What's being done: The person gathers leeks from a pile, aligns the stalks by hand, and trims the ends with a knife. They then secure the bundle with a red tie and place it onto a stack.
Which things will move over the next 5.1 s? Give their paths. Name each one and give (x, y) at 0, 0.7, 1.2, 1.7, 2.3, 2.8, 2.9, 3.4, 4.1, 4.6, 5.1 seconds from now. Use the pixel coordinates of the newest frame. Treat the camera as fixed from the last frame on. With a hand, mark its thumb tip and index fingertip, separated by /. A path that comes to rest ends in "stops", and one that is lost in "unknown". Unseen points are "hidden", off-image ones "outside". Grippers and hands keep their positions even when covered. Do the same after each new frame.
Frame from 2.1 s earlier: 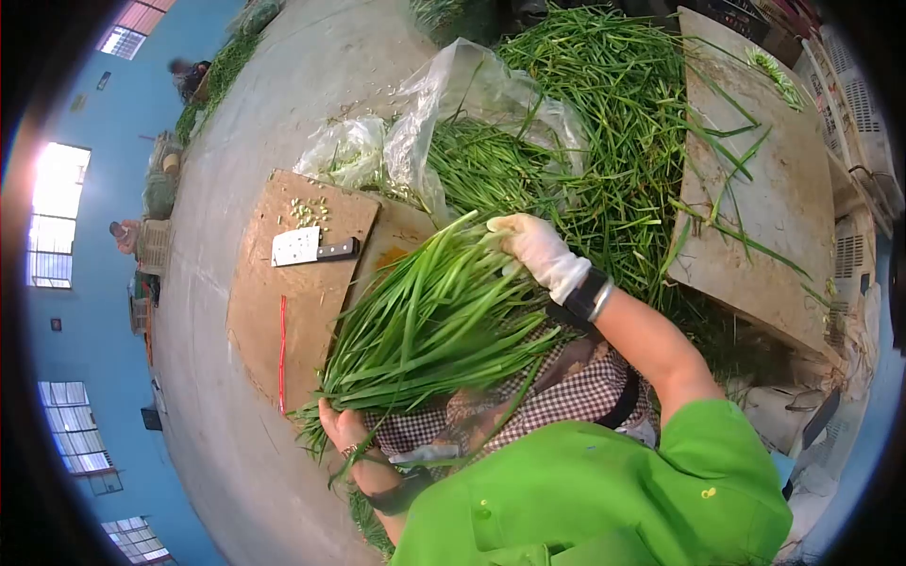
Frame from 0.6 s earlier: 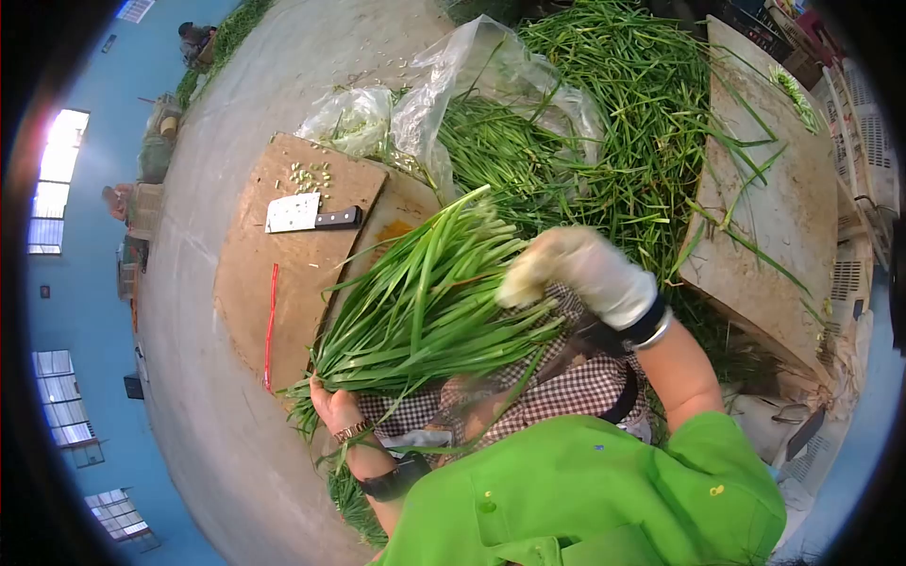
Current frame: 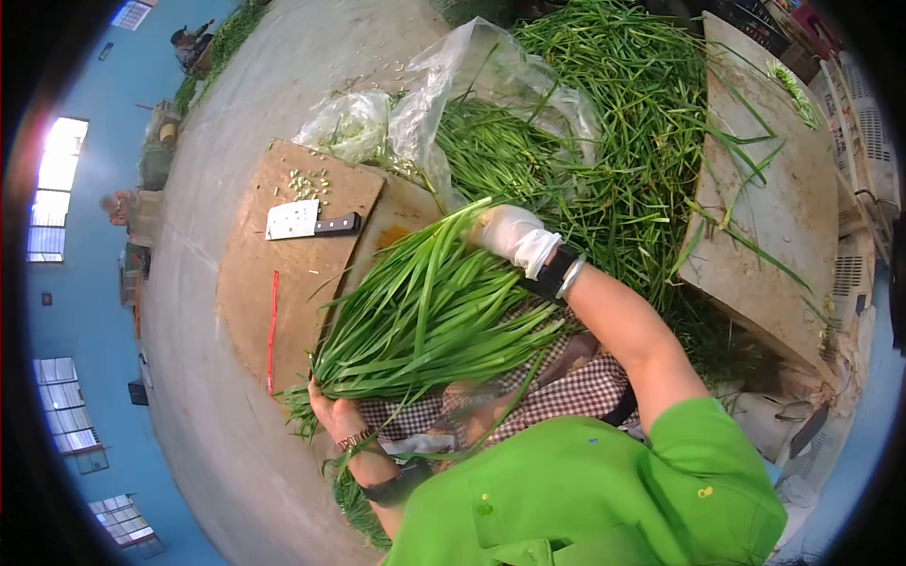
right hand: (465, 234)/(482, 227) (478, 241)/(488, 232) (482, 241)/(499, 235) (485, 212)/(492, 210) (570, 142)/(600, 144) (488, 199)/(479, 174) (477, 210)/(472, 199) (488, 204)/(490, 204) (547, 175)/(566, 176) (477, 219)/(471, 220) (646, 90)/(636, 93)

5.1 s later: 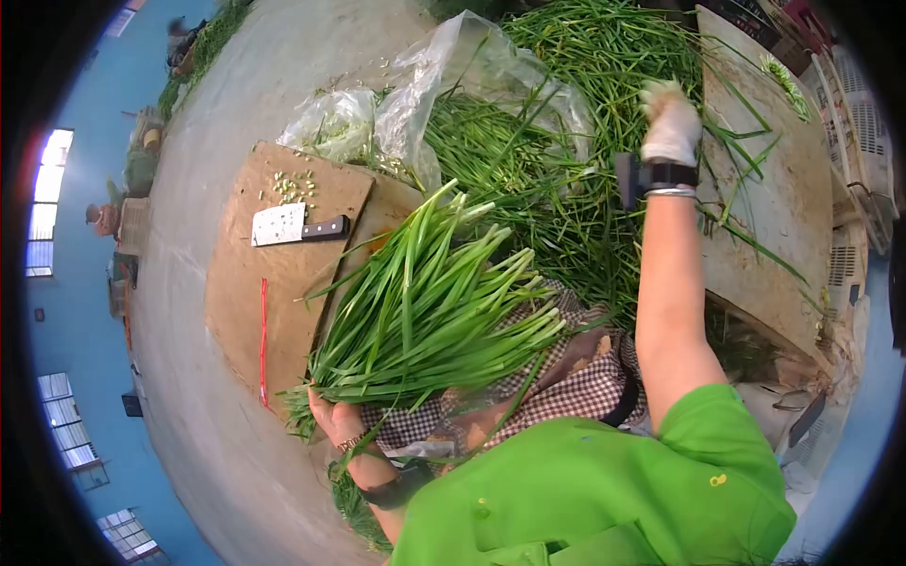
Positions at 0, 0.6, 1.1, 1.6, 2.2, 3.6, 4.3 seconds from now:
left hand: (320, 378)/(319, 367) (307, 377)/(319, 365) (305, 378)/(317, 365) (313, 375)/(319, 363) (306, 377)/(319, 362) (345, 382)/(323, 366) (341, 381)/(321, 369)
right hand: (643, 84)/(632, 87) (449, 251)/(462, 242) (503, 189)/(505, 185) (485, 218)/(489, 220) (529, 183)/(535, 161) (545, 200)/(537, 212) (506, 273)/(522, 265)

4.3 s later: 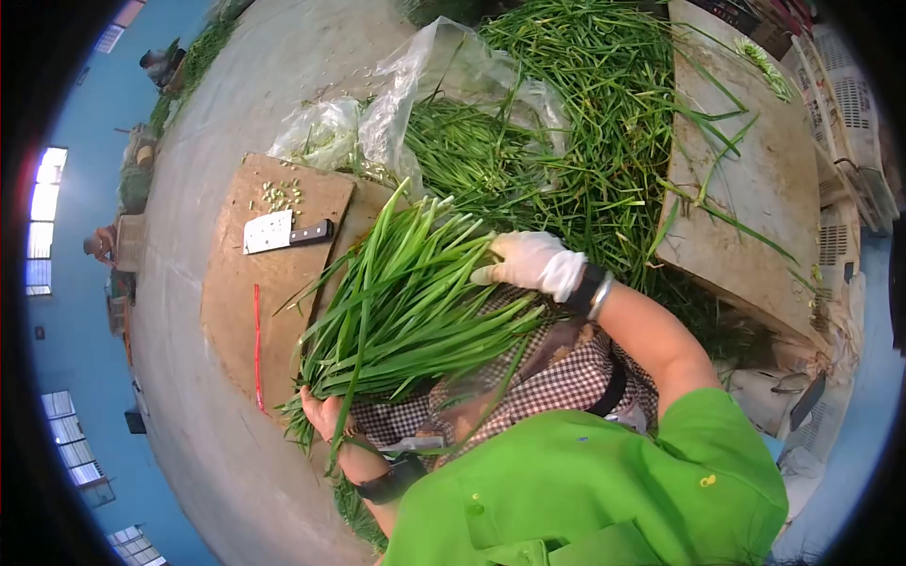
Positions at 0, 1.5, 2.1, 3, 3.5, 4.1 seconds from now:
left hand: (331, 379)/(312, 369) (303, 382)/(309, 367) (324, 381)/(311, 369) (320, 379)/(306, 368) (313, 378)/(304, 365) (297, 377)/(300, 363)
right hand: (482, 265)/(500, 257) (577, 142)/(579, 151) (538, 177)/(555, 184) (599, 192)/(607, 162) (504, 288)/(510, 284) (564, 170)/(557, 145)

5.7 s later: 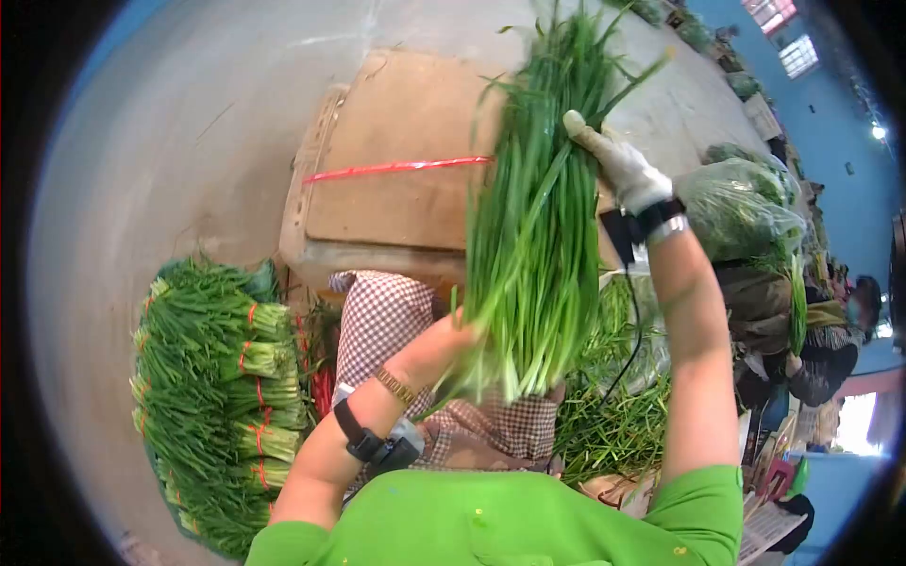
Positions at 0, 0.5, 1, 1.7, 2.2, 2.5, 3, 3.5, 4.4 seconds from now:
large bunch of green leeks: (541, 212) (486, 227) (481, 226) (512, 232) stops
small bunch of green leeks: hidden hidden hidden hidden hidden hidden (418, 235) (437, 235) (417, 236)
left hand: (486, 323)/(502, 311) (429, 291)/(459, 291) (428, 284)/(457, 289) (472, 304)/(476, 303) (461, 296)/(468, 296) (451, 297)/(464, 298) (447, 295)/(446, 298) (460, 296)/(470, 299) (452, 296)/(454, 294)
right hand: (587, 125)/(582, 126) (630, 220)/(611, 224) (503, 267)/(485, 268) (478, 376)/(464, 386) (697, 386)/(676, 372) (621, 374)/(617, 365) (489, 343)/(508, 337) (470, 350)/(473, 361) (519, 325)/(505, 328)

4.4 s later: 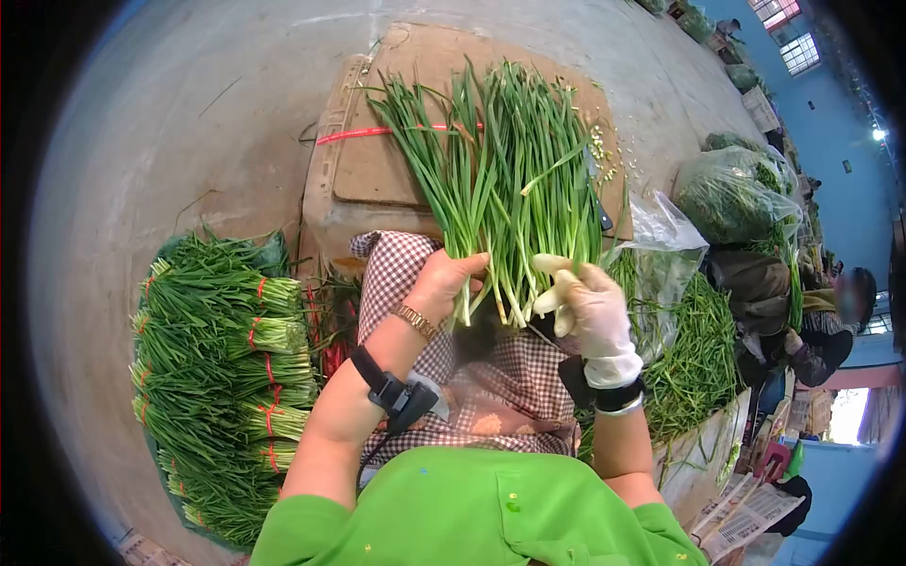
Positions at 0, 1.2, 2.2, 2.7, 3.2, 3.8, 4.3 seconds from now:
small bunch of green leeks: (450, 195) (450, 192) (467, 191) (467, 187) (470, 195) (460, 184) (473, 176)
left hand: (485, 254)/(485, 253) (487, 251)/(486, 255) (495, 260)/(495, 257) (497, 260)/(499, 261) (508, 261)/(511, 259) (500, 253)/(500, 254) (495, 250)/(497, 239)
right hand: (560, 274)/(545, 279) (498, 275)/(499, 286) (604, 348)/(597, 357) (521, 279)/(521, 293) (521, 288)/(528, 290) (622, 300)/(637, 264) (656, 241)/(676, 220)

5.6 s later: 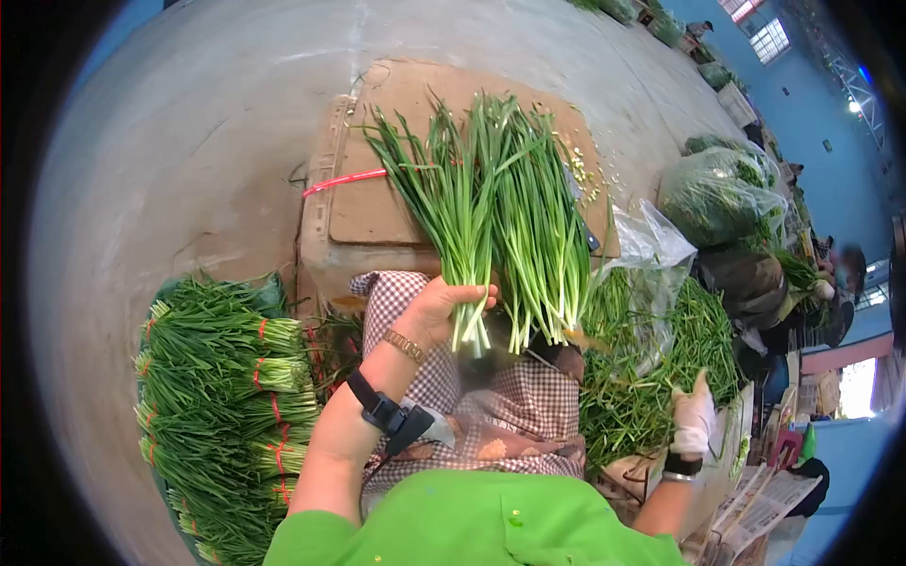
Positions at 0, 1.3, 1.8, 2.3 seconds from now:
small bunch of green leeks: (457, 219) (408, 66) (421, 139) (415, 145)
left hand: (484, 286)/(487, 278) (404, 121)/(410, 127) (429, 173)/(413, 182) (387, 182)/(385, 183)
right hand: (674, 385)/(687, 370) (654, 177)/(625, 171) (641, 239)/(611, 234) (614, 267)/(590, 263)

